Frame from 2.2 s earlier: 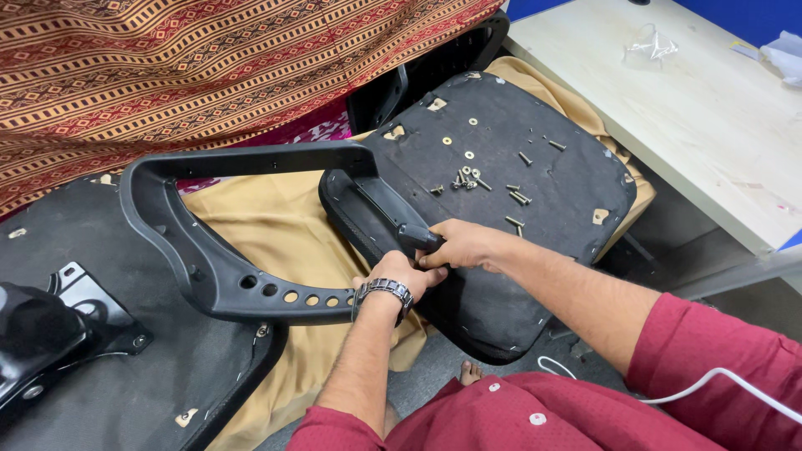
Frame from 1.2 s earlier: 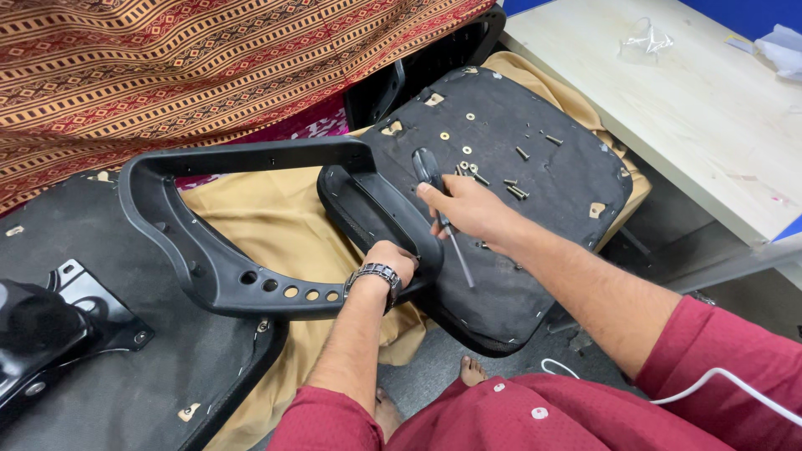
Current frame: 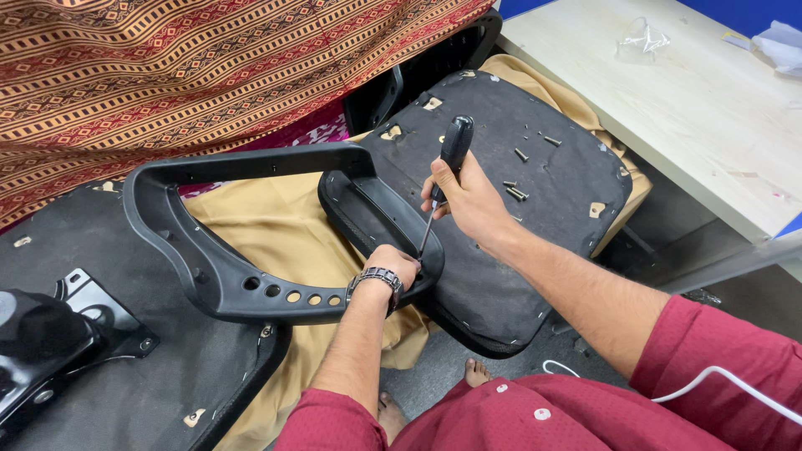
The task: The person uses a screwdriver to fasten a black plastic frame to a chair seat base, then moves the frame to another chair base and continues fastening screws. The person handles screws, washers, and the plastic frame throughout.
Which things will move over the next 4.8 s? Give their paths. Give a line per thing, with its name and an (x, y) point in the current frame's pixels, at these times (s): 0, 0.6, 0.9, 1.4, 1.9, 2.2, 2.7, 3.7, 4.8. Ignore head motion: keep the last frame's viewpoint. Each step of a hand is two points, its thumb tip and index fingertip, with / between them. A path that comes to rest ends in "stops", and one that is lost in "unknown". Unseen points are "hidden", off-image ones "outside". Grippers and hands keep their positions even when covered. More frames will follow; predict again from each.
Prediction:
black-handled screwdriver: (444, 178) (417, 186) (410, 199) (416, 200) (419, 195) (427, 201) (437, 201) (420, 203) (426, 199)
right hand: (438, 159)/(435, 165) (412, 206)/(397, 181) (399, 226)/(395, 196) (407, 227)/(401, 203) (415, 220)/(397, 199) (410, 232)/(417, 209) (414, 233)/(427, 224) (411, 236)/(414, 211) (413, 230)/(415, 211)

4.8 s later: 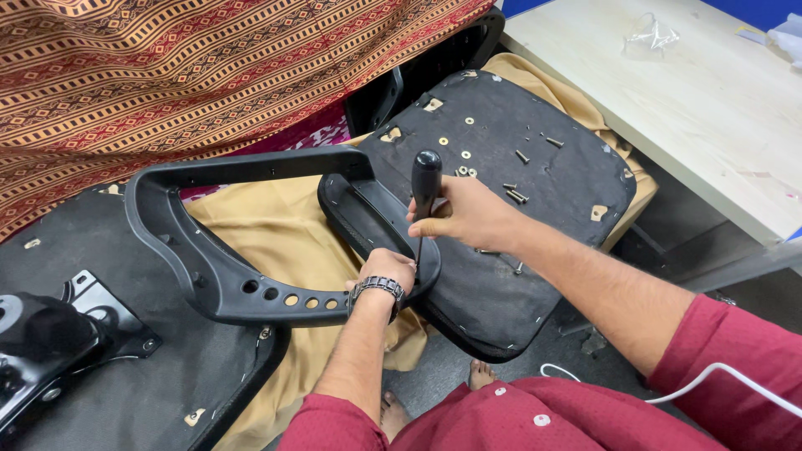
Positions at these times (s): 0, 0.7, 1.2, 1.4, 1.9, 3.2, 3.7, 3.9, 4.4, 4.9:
black-handled screwdriver: (425, 202) (415, 211) (424, 207) (408, 215) (429, 207) (452, 197) (444, 209) (433, 200) (435, 201) (409, 206)
right hand: (412, 233)/(414, 213) (397, 243)/(418, 220) (418, 235)/(412, 217) (402, 248)/(409, 217) (412, 237)/(422, 217) (425, 222)/(428, 202) (408, 234)/(436, 222) (412, 232)/(408, 213) (420, 233)/(424, 215) (412, 225)/(402, 209)

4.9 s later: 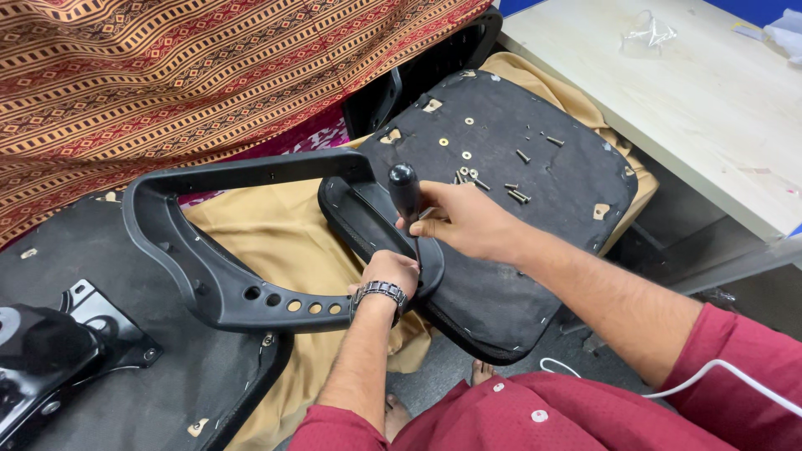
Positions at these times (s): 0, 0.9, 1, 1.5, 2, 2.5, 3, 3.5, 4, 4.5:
black-handled screwdriver: (409, 209) (435, 204) (442, 201) (441, 205) (435, 206) (429, 212) (426, 212) (413, 219) stops
left hand: (415, 265)/(418, 264) (415, 264)/(417, 263) (415, 262)/(417, 263) (415, 269)/(413, 256) (423, 269)/(408, 258) (425, 263)/(418, 261) (431, 258)/(419, 254) (425, 258)/(419, 263) (421, 258)/(420, 274) (425, 259)/(408, 252)
right hand: (413, 228)/(402, 212) (413, 236)/(430, 217) (420, 229)/(418, 207) (427, 233)/(429, 218) (431, 230)/(422, 219) (420, 242)/(413, 232) (414, 243)/(421, 229) (413, 246)/(403, 236) (403, 252)/(397, 227) (400, 249)/(403, 230)

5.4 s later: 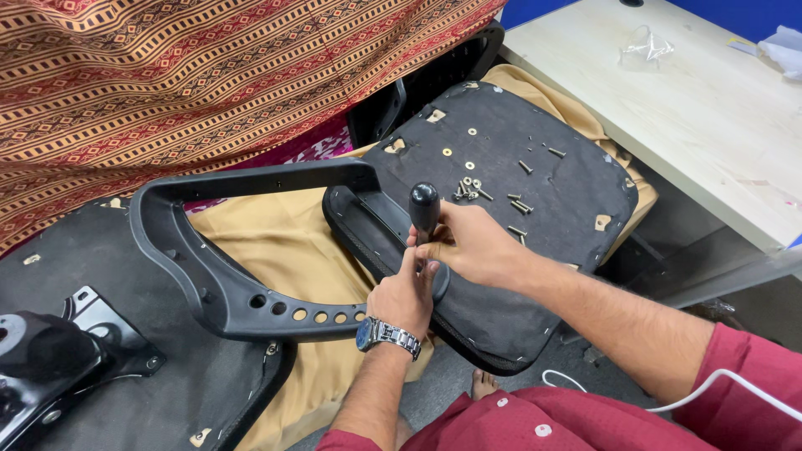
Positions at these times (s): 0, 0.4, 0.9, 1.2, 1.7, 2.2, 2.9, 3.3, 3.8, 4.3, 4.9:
black-handled screwdriver: (425, 222) (420, 217) (419, 212) (437, 224) (414, 220) (414, 222) (410, 229) (413, 227) (428, 224) (422, 220) (415, 223)
left hand: (434, 263)/(417, 246) (426, 260)/(421, 255) (420, 261)/(419, 252) (430, 264)/(423, 262) (429, 261)/(424, 266) (432, 265)/(423, 272) stops
right hand: (419, 252)/(418, 235) (413, 245)/(404, 226) (419, 243)/(407, 218) (415, 257)/(412, 234) (415, 248)/(397, 228) (408, 251)/(419, 226) (413, 260)/(399, 246) (410, 254)/(398, 239) (408, 256)/(421, 234) (417, 255)/(408, 228) (417, 254)/(419, 229)

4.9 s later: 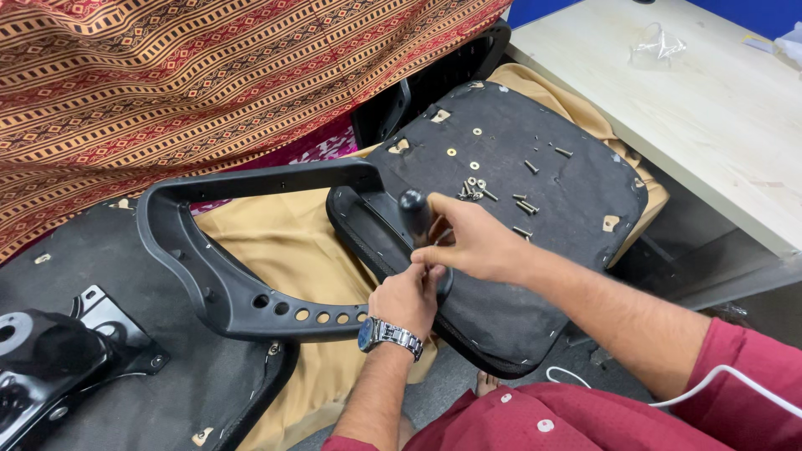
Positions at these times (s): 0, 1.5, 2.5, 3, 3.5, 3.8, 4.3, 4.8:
black-handled screwdriver: (417, 225) (397, 236) (420, 222) (425, 219) (435, 215) (430, 215) (427, 216) (414, 221)
right hand: (420, 256)/(421, 231) (412, 257)/(396, 246) (403, 257)/(418, 229) (402, 248)/(421, 225) (419, 251)/(411, 229) (417, 247)/(425, 226) (410, 250)/(411, 228) (416, 249)/(401, 230)

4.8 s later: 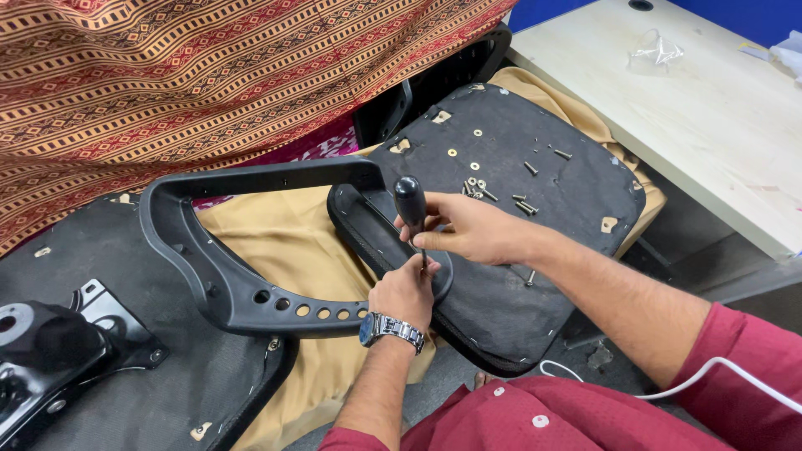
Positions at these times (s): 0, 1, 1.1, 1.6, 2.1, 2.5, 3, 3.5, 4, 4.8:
black-handled screwdriver: (415, 218) (417, 220) (428, 220) (433, 217) (425, 210) (418, 210) (423, 211) (421, 213) (442, 201) (477, 238)
left hand: (433, 261)/(426, 268) (440, 266)/(424, 272) (438, 266)/(427, 270) (434, 265)/(428, 271) (432, 263)/(428, 268) (432, 261)/(429, 266) (439, 263)/(429, 265) (437, 263)/(427, 272) (458, 278)/(422, 252) (467, 305)/(433, 297)
right hand: (416, 246)/(402, 227) (404, 256)/(416, 226) (408, 250)/(426, 230) (410, 252)/(409, 227) (415, 242)/(407, 230) (417, 237)/(403, 220) (410, 242)/(418, 214) (410, 248)/(419, 225) (424, 219)/(428, 211) (448, 241)/(443, 235)

